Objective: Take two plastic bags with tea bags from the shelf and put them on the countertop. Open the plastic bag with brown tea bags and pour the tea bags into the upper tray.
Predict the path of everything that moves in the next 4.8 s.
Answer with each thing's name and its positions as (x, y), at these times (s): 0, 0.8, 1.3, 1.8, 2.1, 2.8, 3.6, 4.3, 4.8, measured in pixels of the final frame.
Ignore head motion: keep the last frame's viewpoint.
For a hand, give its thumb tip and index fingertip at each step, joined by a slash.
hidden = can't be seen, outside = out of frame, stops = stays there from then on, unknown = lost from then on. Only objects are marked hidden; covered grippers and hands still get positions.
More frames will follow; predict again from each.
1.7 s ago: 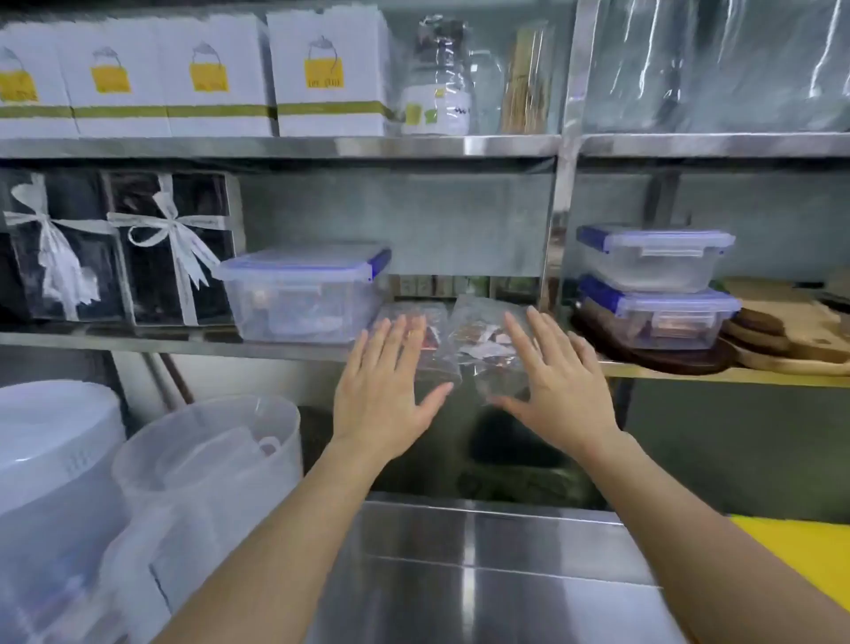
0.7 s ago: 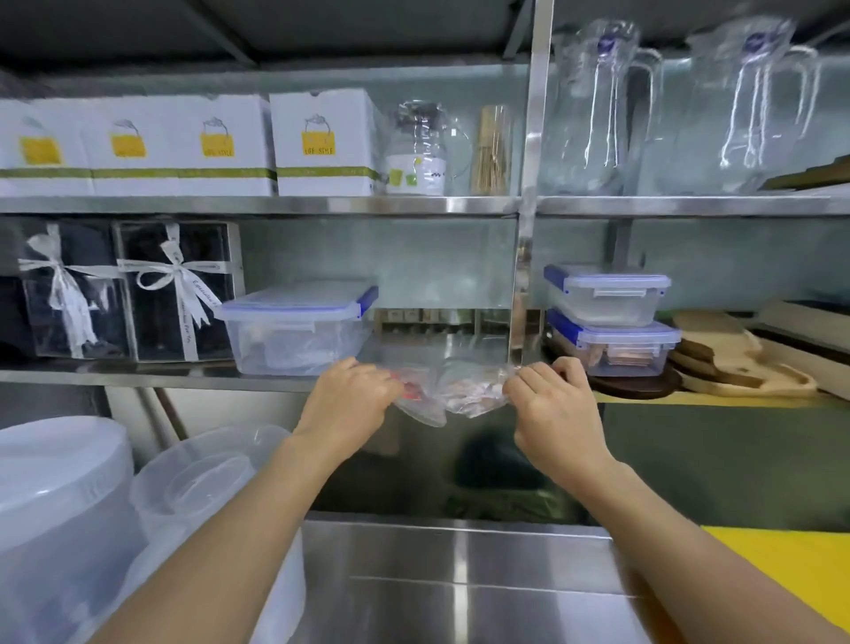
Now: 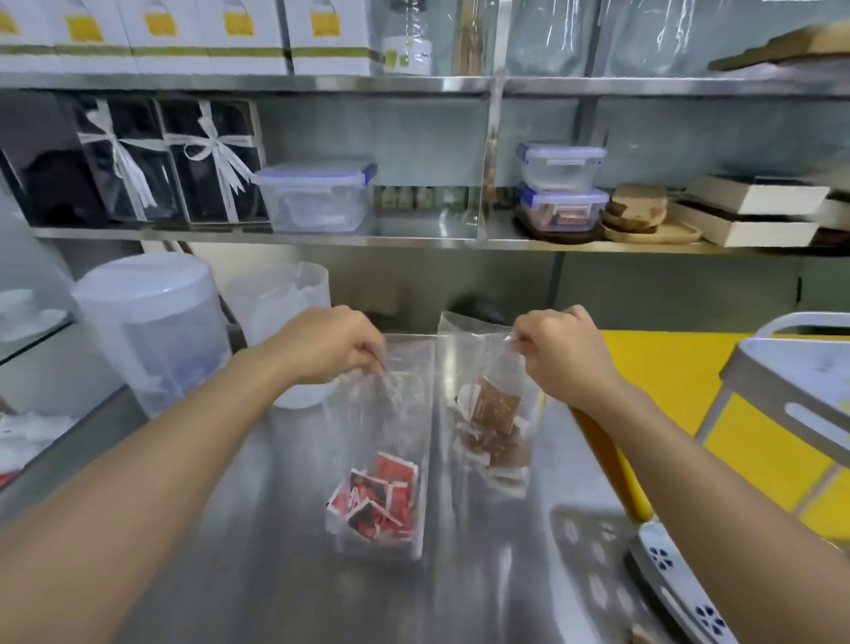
clear plastic bag with red tea bags: (382, 458) (354, 598) (353, 555) (354, 577) stops
clear plastic bag for brown tea bags: (489, 405) (493, 600) (477, 555) (480, 560) (478, 544) (485, 540) (501, 499) (456, 497) (501, 527)
bunch of brown tea bags: (491, 432) (495, 633) (480, 577) (480, 574) (485, 587) (474, 608) (465, 586) (492, 536) (575, 600)
left hand: (372, 360)/(385, 368) (372, 480)/(372, 479) (381, 474)/(379, 463) (432, 463)/(426, 438) (470, 542)/(457, 497) (523, 534)/(482, 523) (471, 476)/(440, 461) (471, 414)/(467, 416) (527, 375)/(385, 307)
right hand: (531, 333)/(523, 349) (496, 478)/(501, 488) (491, 460)/(493, 467) (466, 455)/(485, 423) (476, 530)/(510, 500) (529, 478)/(514, 513) (579, 422)/(549, 440) (460, 507)/(504, 423) (563, 453)/(567, 477)

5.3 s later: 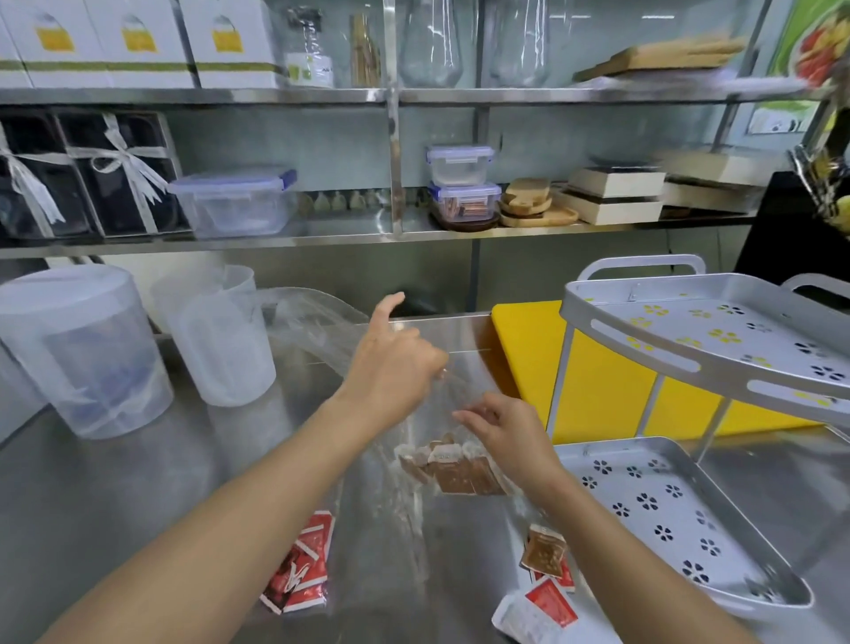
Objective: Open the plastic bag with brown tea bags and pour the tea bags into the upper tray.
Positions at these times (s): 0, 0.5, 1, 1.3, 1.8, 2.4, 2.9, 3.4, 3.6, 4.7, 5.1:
clear plastic bag for brown tea bags: (405, 418) (390, 395) (378, 411) (374, 409) (365, 410) (372, 414) (387, 382) (552, 137) (691, 92) (834, 255) (788, 269)
bunch of brown tea bags: (454, 469) (451, 452) (460, 460) (449, 447) (427, 462) (421, 472) (444, 449) (599, 263) (744, 216) outside outside
left hand: (410, 379)/(419, 390) (417, 336)/(410, 349) (400, 333)/(392, 341) (394, 335)/(388, 341) (385, 336)/(380, 339) (452, 354)/(438, 360) (473, 310)/(461, 318) outside/(656, 0) outside (753, 140)/(748, 155) (714, 142)/(683, 58)
right hand: (454, 410)/(467, 430) (495, 404)/(486, 402) (485, 347)/(486, 355) (483, 337)/(488, 347) (470, 340)/(472, 350) (461, 388)/(465, 373) (491, 420)/(486, 417) (665, 220)/(664, 216) (824, 162)/(821, 154) outside outside

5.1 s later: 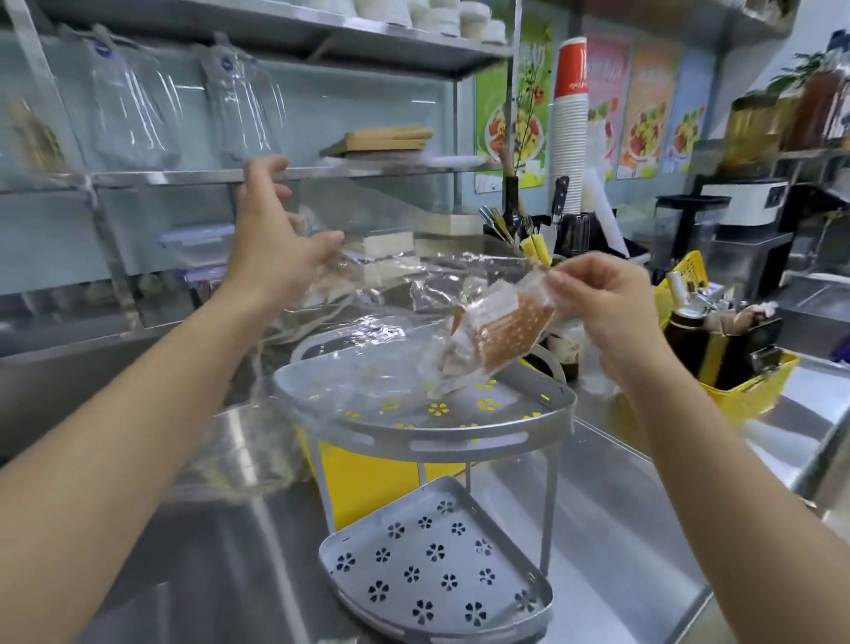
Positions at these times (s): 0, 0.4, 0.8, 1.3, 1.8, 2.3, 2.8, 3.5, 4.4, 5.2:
clear plastic bag for brown tea bags: (398, 339) (424, 344) (420, 357) (409, 340) (401, 333) (414, 255) (447, 303) (445, 320) (428, 273) (416, 287)
bunch of brown tea bags: (494, 332) (511, 292) (491, 328) (467, 307) (490, 305) (480, 231) (495, 301) (494, 315) (484, 278) (447, 337)
left hand: (339, 229)/(287, 160) (447, 223)/(418, 106) (436, 222)/(432, 231) (424, 192)/(413, 167) (367, 314)/(296, 278) (324, 219)/(323, 218) (464, 415)/(452, 411) (423, 286)/(395, 261) (344, 231)/(356, 233) (348, 294)/(342, 287)
right hand: (545, 276)/(544, 278) (556, 202)/(551, 204) (541, 245)/(557, 236) (516, 296)/(515, 307) (537, 287)/(530, 296) (554, 201)/(548, 210) (555, 256)/(549, 261) (554, 247)/(550, 256) (567, 209)/(558, 216) (498, 299)/(493, 301)

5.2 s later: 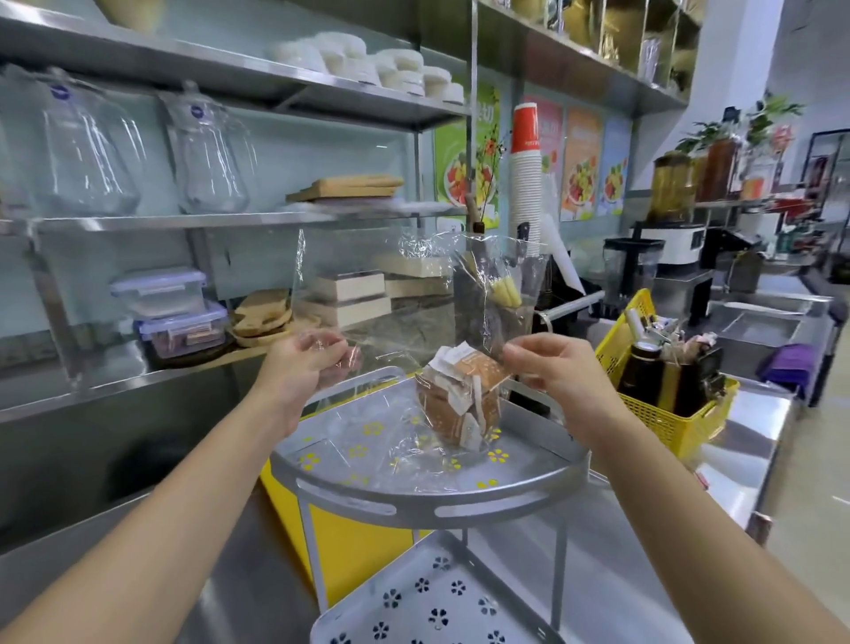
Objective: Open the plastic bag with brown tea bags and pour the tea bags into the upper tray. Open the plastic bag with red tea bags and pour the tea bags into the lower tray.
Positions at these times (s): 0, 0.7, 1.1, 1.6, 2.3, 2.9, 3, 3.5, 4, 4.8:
clear plastic bag for brown tea bags: (418, 339) (410, 255) (397, 252) (328, 228) hidden hidden hidden hidden hidden hidden
bunch of brown tea bags: (461, 392) (478, 303) (427, 453) stops
left hand: (347, 348)/(343, 341) (311, 268)/(302, 262) (271, 248)/(262, 243) (141, 142)/(136, 142) outside unknown
right hand: (503, 349)/(498, 351) (530, 228)/(523, 231) (518, 202)/(514, 206) (463, 155)/(473, 152) outside outside outside outside outside outside

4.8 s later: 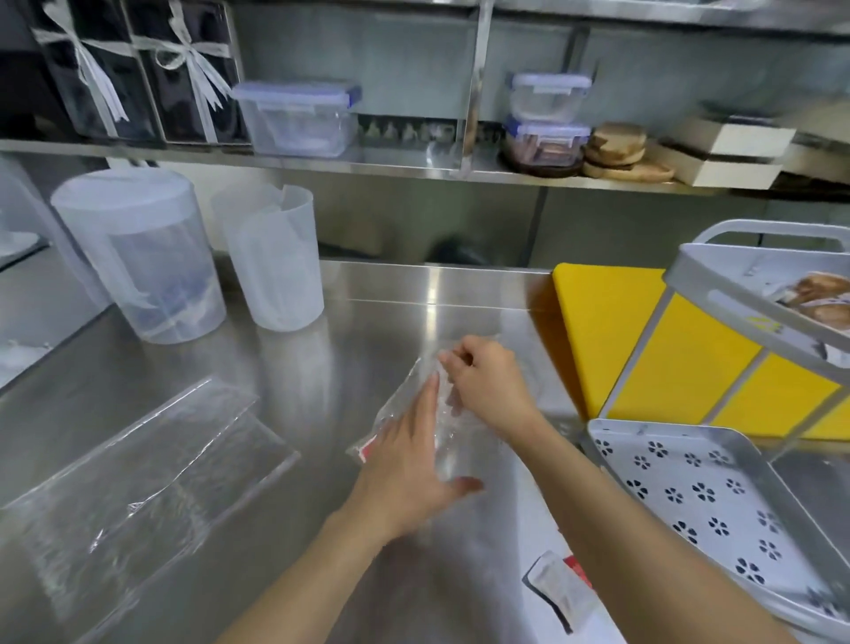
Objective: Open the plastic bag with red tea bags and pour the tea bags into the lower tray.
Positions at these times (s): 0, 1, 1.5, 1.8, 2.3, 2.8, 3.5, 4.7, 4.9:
clear plastic bag with red tea bags: (418, 412) (496, 371) (461, 363) (478, 364) (480, 374) (491, 386) (630, 416) (723, 501) (734, 494)
left hand: (482, 473)/(433, 367) (540, 350)/(557, 284) (561, 340)/(532, 351) (580, 317)/(555, 319) (552, 312)/(537, 315) (570, 315)/(562, 331) (635, 336)/(616, 335) (780, 450)/(784, 452) (819, 487)/outside
right hand: (444, 349)/(451, 372) (545, 372)/(534, 387) (569, 398)/(563, 404) (606, 415)/(595, 421) (635, 377)/(618, 391) (598, 431)/(610, 398) (800, 408)/(789, 421) (812, 552)/(800, 548) (830, 522)/(813, 517)

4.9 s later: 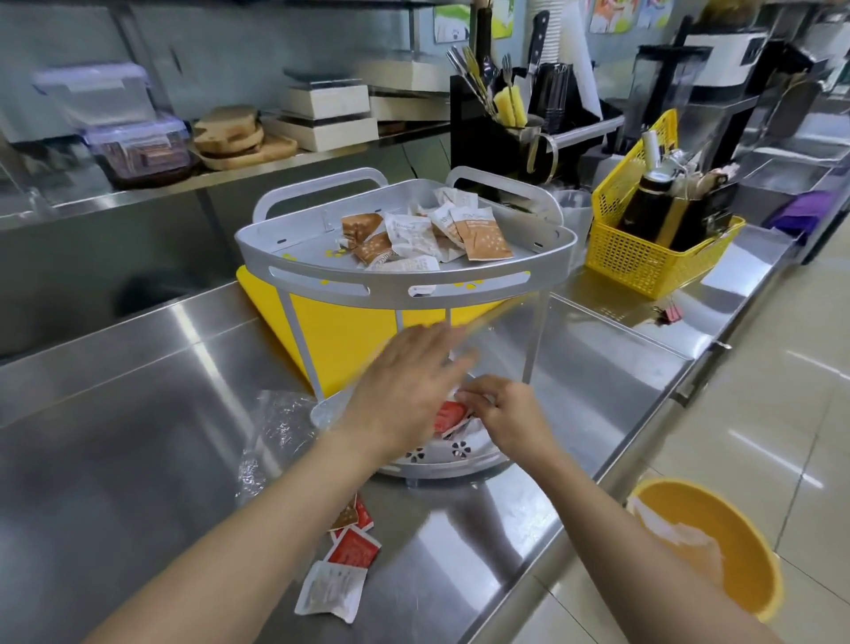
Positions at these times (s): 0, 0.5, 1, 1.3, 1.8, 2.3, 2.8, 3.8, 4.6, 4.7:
clear plastic bag with red tea bags: (398, 418) (393, 406) (413, 408) (427, 428) (426, 414) (409, 409) (414, 428) (407, 384) (413, 390) (411, 390)
left hand: (431, 381)/(460, 351) (407, 373)/(409, 385) (421, 362)/(402, 322) (467, 502)/(463, 472) (426, 427)/(427, 414) (363, 368)/(309, 336) (413, 429)/(359, 348) (348, 332)/(340, 341) (351, 363)/(349, 367) (359, 375)/(353, 368)
right hand: (462, 393)/(456, 395) (462, 414)/(455, 402) (513, 342)/(504, 342) (520, 341)/(511, 346) (484, 364)/(478, 362) (485, 359)/(478, 363) (480, 370)/(491, 370) (483, 345)/(473, 336) (485, 346)/(478, 336) (486, 352)/(478, 341)

